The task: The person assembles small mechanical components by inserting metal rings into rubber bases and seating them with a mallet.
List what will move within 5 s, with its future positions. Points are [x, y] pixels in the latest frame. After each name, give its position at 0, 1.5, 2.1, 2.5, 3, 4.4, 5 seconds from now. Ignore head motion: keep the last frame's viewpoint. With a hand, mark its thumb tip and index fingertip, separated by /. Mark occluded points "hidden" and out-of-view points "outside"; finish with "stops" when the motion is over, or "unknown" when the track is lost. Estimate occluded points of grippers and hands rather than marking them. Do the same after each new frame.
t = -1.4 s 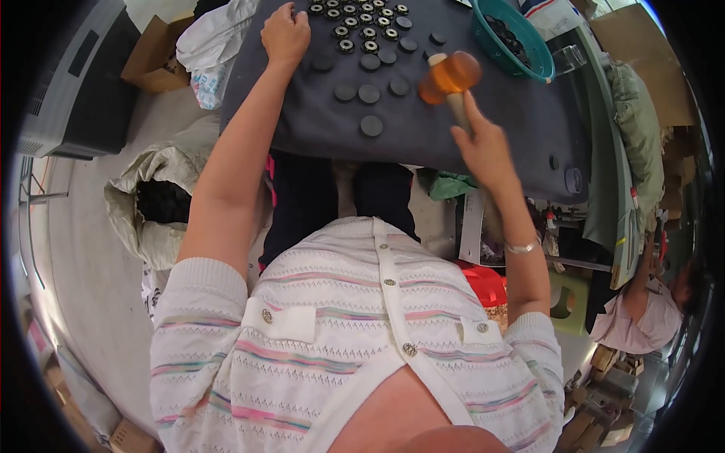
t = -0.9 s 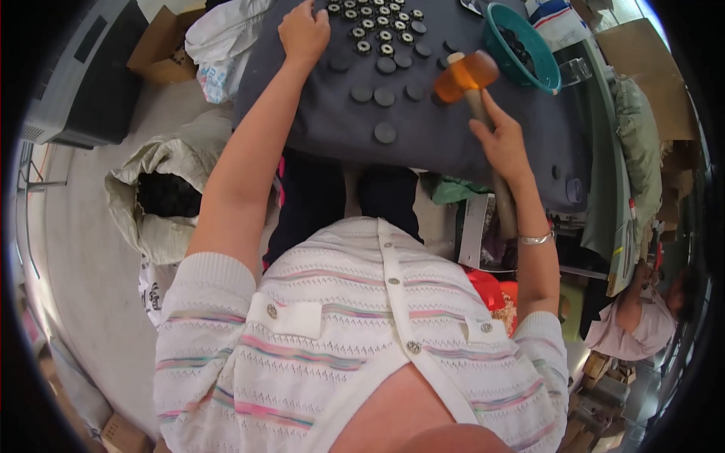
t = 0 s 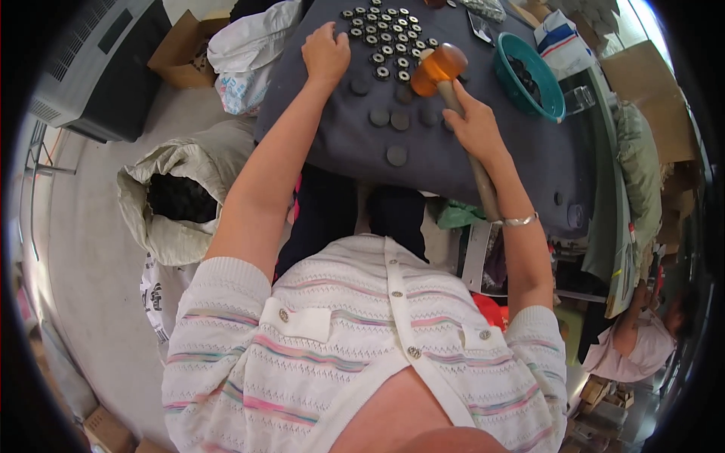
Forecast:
mallet with orange head: [449, 93] [536, 161] stops
stack of black capped discs: hidden [381, 110] [395, 113] [358, 105] [389, 148] hidden hidden
stack of black capped discs: hidden [448, 118] [423, 113] [442, 120] [414, 150] hidden hidden
left hand: [342, 33]/[334, 24] [384, 120]/[385, 104] [397, 121]/[401, 104] [357, 96]/[367, 90] [391, 159]/[391, 139] [372, 102]/[378, 82] [423, 91]/[417, 79]
right hand: [451, 107]/[460, 75] [450, 124]/[454, 110] [422, 122]/[420, 98] [435, 114]/[426, 107] [410, 161]/[410, 143] [485, 105]/[493, 99] [487, 95]/[495, 88]

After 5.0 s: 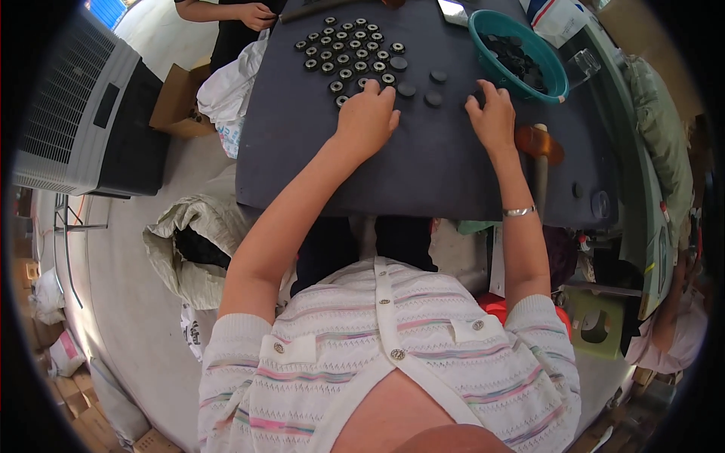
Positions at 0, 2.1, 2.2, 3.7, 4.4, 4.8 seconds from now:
woven sack of black parts: [195, 247] [195, 247] [195, 247] [195, 247] [205, 261] [211, 253]
stack of black capped discs: hidden [313, 128] [292, 139] [194, 277] hidden hidden
stack of black capped discs: [477, 99] [357, 97] [338, 108] [195, 252] hidden hidden
left hand: [395, 114]/[385, 103] [310, 125]/[322, 111] [287, 137]/[302, 121] [187, 281]/[188, 268] [181, 282]/[194, 272] [218, 266]/[194, 283]
right hand: [470, 98]/[479, 86] [354, 94]/[335, 85] [337, 108]/[316, 100] [195, 259]/[186, 248] [188, 244]/[198, 229] [236, 245]/[217, 239]

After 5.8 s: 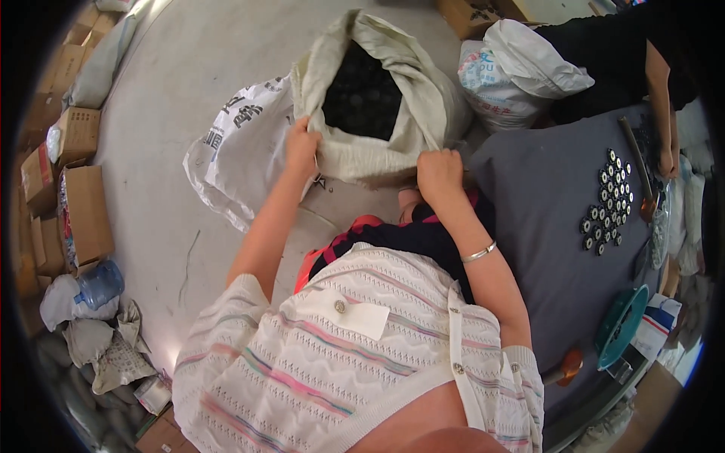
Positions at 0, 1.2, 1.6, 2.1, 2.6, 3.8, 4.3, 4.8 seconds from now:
woven sack of black parts: [368, 102] [391, 94] [440, 101] stops
few black round caps: hidden hidden hidden hidden hidden [562, 332] [573, 289] [574, 289]
left hand: [321, 139]/[326, 122] [443, 55]/[439, 36] [602, 223]/[627, 213] [581, 233]/[600, 226] [575, 251]/[596, 247] [572, 289]/[584, 291] [602, 241]/[607, 244] [597, 242]/[599, 242]
right hand: [425, 170]/[427, 168] [578, 316]/[590, 317] [547, 366]/[558, 377] [603, 352]/[603, 353] [601, 334]/[604, 328] [557, 329]/[567, 326] [568, 293]/[580, 282] [568, 293]/[579, 283]

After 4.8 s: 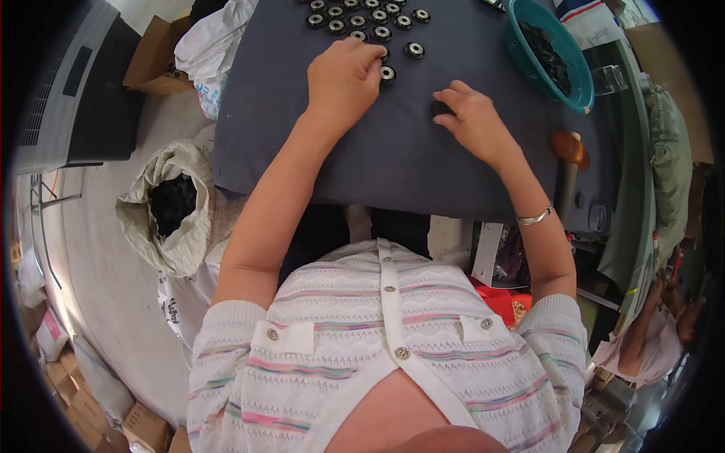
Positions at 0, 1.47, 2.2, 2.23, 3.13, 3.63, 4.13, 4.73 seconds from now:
few black round caps: [441, 109] hidden hidden hidden [483, 105] [428, 51] [415, 48] hidden
handful of black round caps: hidden hidden hidden hidden [534, 18] [334, 71] [335, 68] [348, 74]
left hand: [379, 61]/[382, 57] [415, 95]/[425, 86] [533, 71]/[544, 60] [535, 70]/[544, 60] [549, 26]/[550, 8] [343, 70]/[328, 52] [347, 65]/[333, 50] [360, 74]/[346, 59]
right hand: [441, 119]/[438, 97] [475, 112]/[481, 108] [463, 114]/[462, 106] [464, 113]/[462, 105] [481, 111]/[486, 98] [425, 59]/[424, 40] [413, 54]/[411, 40] [382, 71]/[381, 51]

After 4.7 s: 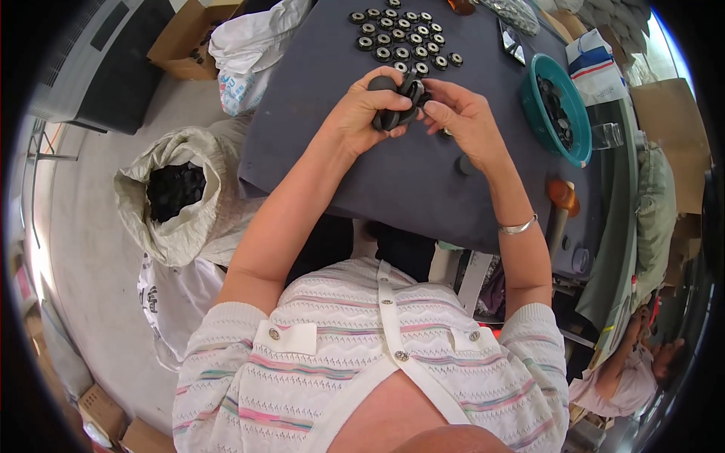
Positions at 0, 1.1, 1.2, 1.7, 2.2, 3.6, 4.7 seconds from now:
handful of black round caps: [397, 100] [393, 97] [392, 97] [381, 90] [393, 101] [380, 95] [386, 116]
black round cap: hidden [451, 130] [448, 129] [468, 124] hidden hidden hidden
left hand: [408, 103]/[397, 86] [408, 98]/[398, 79] [407, 99]/[398, 80] [397, 86]/[383, 69] [408, 100]/[399, 83] [395, 83]/[383, 69] [406, 113]/[401, 99]
right hand: [426, 104]/[424, 85] [450, 140]/[451, 119] [448, 138]/[450, 118] [463, 127]/[470, 114] [440, 105]/[435, 88] [432, 110]/[434, 101] [412, 105]/[411, 84]

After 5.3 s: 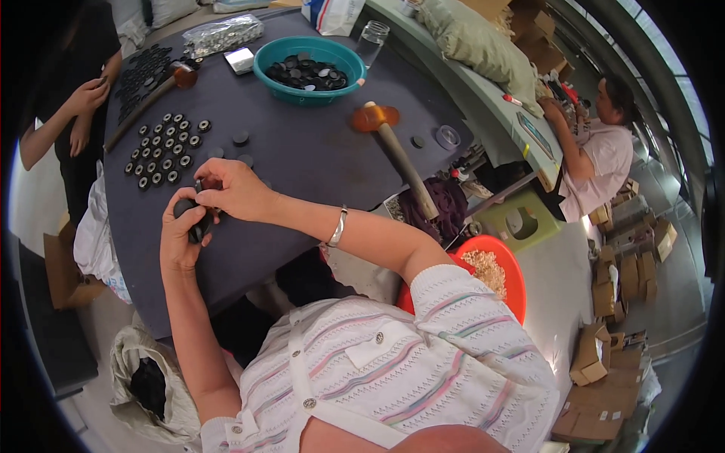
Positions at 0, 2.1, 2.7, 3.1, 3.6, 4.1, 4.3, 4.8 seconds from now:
handful of black round caps: [195, 217] [201, 236] [174, 235] [175, 235] [186, 236] stops
black round cap: hidden [191, 221] [193, 192] [191, 194] [202, 207] [215, 220] stops
black round cap: hidden hidden hidden hidden hidden [204, 186] [208, 183] [184, 169]
left hand: [202, 206]/[197, 197] [167, 203]/[206, 210] [142, 226]/[162, 220] [144, 224]/[164, 217] [147, 215]/[178, 209] [147, 218]/[171, 212] stops
right hand: [203, 198]/[200, 184] [196, 230]/[193, 219] [198, 193]/[185, 183] [197, 199]/[189, 187] [176, 226]/[165, 217] [198, 180]/[198, 179] [206, 185]/[202, 174] [185, 176]/[175, 159]

